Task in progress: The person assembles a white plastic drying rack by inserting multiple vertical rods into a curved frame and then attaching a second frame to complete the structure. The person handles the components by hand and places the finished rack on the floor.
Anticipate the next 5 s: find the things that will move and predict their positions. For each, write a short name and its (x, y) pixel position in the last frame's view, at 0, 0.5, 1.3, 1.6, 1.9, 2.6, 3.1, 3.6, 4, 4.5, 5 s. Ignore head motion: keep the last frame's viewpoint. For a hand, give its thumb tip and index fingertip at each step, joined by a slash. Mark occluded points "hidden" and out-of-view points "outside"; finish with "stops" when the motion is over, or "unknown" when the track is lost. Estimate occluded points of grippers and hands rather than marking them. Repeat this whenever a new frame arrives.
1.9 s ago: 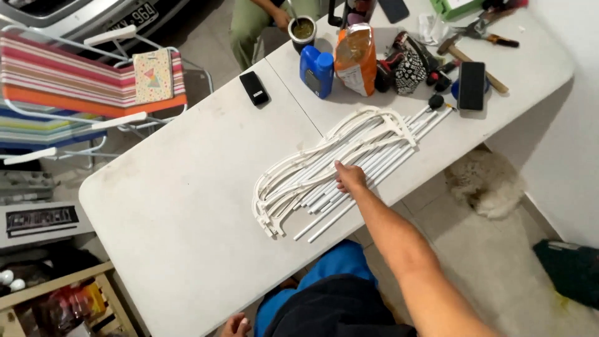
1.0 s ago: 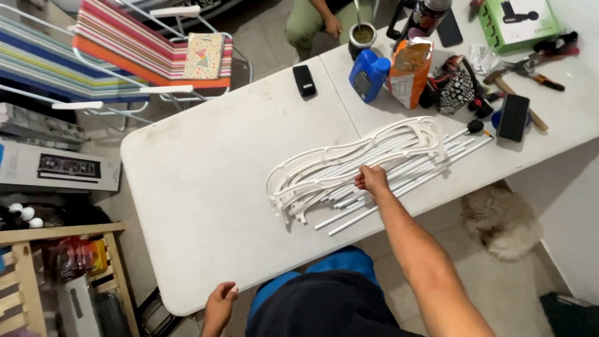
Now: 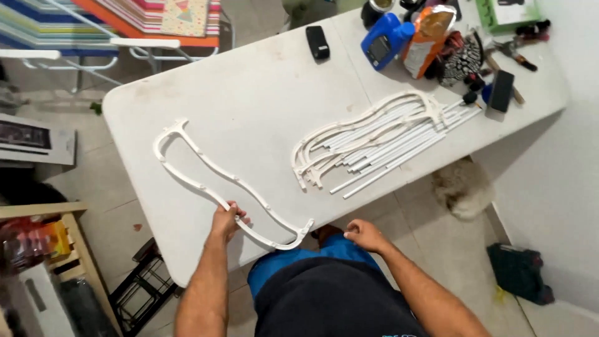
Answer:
white curved plastic frame: (229, 192) (213, 215) (222, 206) (212, 194) (203, 183) (199, 179) (200, 180) (200, 179) (199, 181) (201, 181) (193, 175)
white rod: (395, 166) (395, 166) (435, 156) (464, 150) (368, 169) (290, 160) (291, 120) (292, 115) (284, 115) (257, 109) (257, 86)
left hand: (234, 204)/(234, 203) (228, 230)/(223, 238) (251, 211)/(241, 216) (240, 208)/(225, 200) (231, 200)/(217, 186) (227, 203)/(219, 187) (229, 202)/(220, 185) (231, 201)/(222, 184) (226, 200)/(220, 186) (235, 181)/(234, 180) (264, 174)/(262, 153)
right hand: (345, 234)/(347, 229) (369, 193)/(369, 196) (410, 178)/(410, 178) (448, 180)/(456, 164) (371, 168)/(376, 164) (304, 158)/(299, 171) (298, 115)/(295, 125) (295, 111)/(293, 122) (297, 94)/(296, 110) (275, 87)/(290, 107) (272, 64)/(284, 94)

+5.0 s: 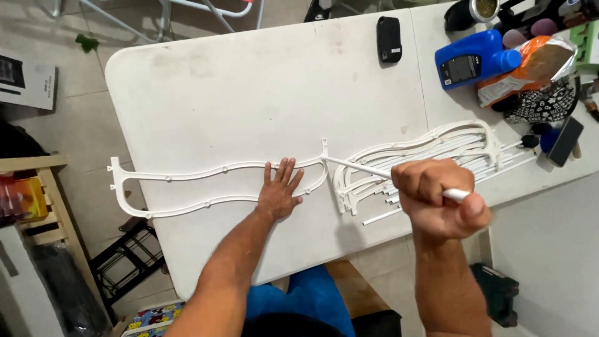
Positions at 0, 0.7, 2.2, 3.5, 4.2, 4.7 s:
white rod: (402, 210) (424, 200) (441, 288) (377, 287) (372, 257) (376, 253)
left hand: (303, 197)/(303, 170) (300, 196)/(303, 171) (307, 229)/(306, 217) (310, 197)/(312, 195) (313, 196)/(310, 197) (311, 196)/(307, 197)
right hand: (473, 198)/(439, 205) (424, 194)/(425, 192) (462, 315)/(442, 312) (355, 307)/(373, 306) (356, 307)/(390, 290) (363, 241)/(381, 278)

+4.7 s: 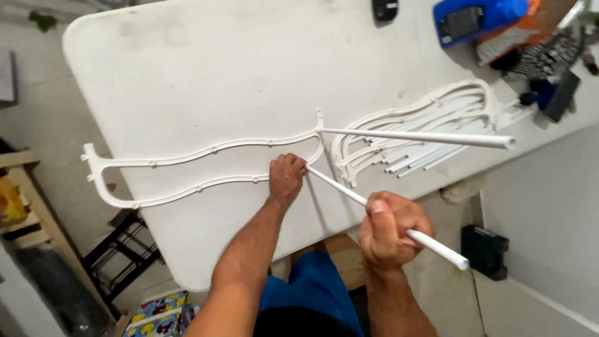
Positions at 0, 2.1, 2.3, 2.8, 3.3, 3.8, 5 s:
white curved plastic frame: (208, 168) (233, 157) (233, 157) (229, 163) (230, 163) (228, 161) (221, 158)
white rod: (387, 215) (386, 200) stops
white rod: hidden (414, 250) (359, 217) (354, 220) (349, 212) (325, 181) (320, 139)
left hand: (307, 167)/(302, 169) (233, 201)/(231, 191) (263, 173)/(260, 156) (278, 146)/(282, 143) (278, 143)/(283, 142) (279, 142)/(282, 143) (262, 206)/(255, 193)
right hand: (374, 202)/(397, 240) (469, 313)/(450, 290) (385, 260)/(376, 248) (371, 253)/(364, 242) (361, 245)/(356, 232) (345, 213)/(355, 223) (402, 205)/(410, 192)

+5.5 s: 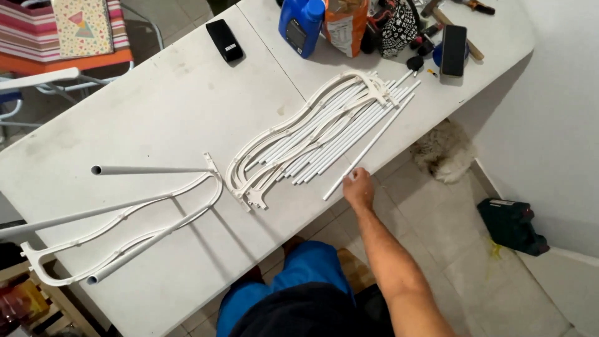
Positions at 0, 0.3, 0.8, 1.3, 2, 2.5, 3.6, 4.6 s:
white rod: (369, 146) (381, 155) (395, 142) outside outside (63, 335) outside outside
right hand: (346, 178)/(354, 172) (352, 169)/(372, 174) (375, 170)/(367, 167) outside (67, 336)/(101, 318) (88, 328)/(109, 316) outside/(91, 331) outside

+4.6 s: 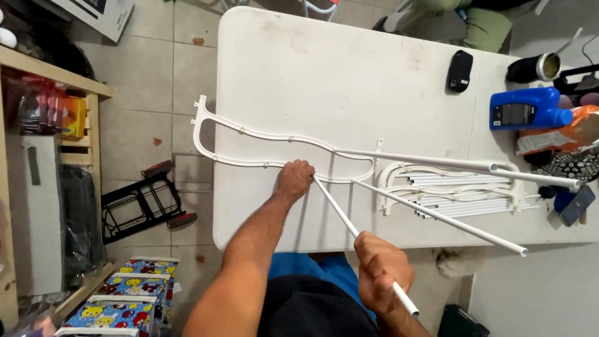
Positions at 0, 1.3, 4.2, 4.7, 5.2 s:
white curved plastic frame: (284, 152) (287, 148) (298, 148) stops
white rod: (365, 245) (363, 198) hidden hidden (384, 200)
white rod: hidden hidden (476, 228) (467, 231) (499, 248)
right hand: (387, 279)/(379, 282) (345, 211)/(380, 218) (483, 231)/(481, 241) (471, 238)/(464, 237) (471, 254)/(478, 254)

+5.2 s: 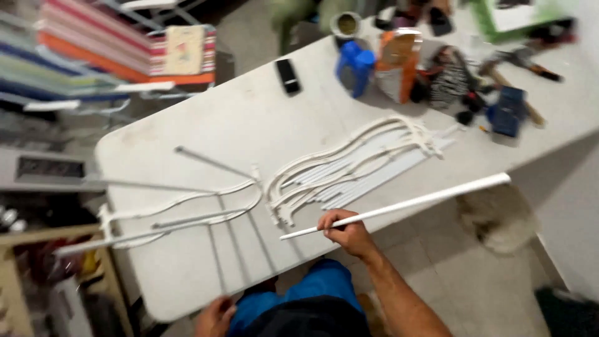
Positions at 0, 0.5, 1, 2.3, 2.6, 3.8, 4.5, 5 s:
white rod: (395, 207) (306, 264) (128, 291) (122, 205) (125, 205) (115, 195) stops
white rod: hidden hidden hidden hidden hidden (384, 175) (437, 207) (438, 199)
left hand: (238, 302)/(236, 290) (219, 297)/(224, 294) (178, 226)/(168, 213) (186, 198)/(184, 200) (184, 197)/(182, 201) unknown
right hand: (324, 233)/(328, 230) (209, 303)/(209, 302) (55, 328)/(77, 326) (49, 206)/(77, 219) (52, 206)/(78, 214) (351, 215)/(357, 192) (408, 223)/(404, 223) (464, 182)/(450, 201)

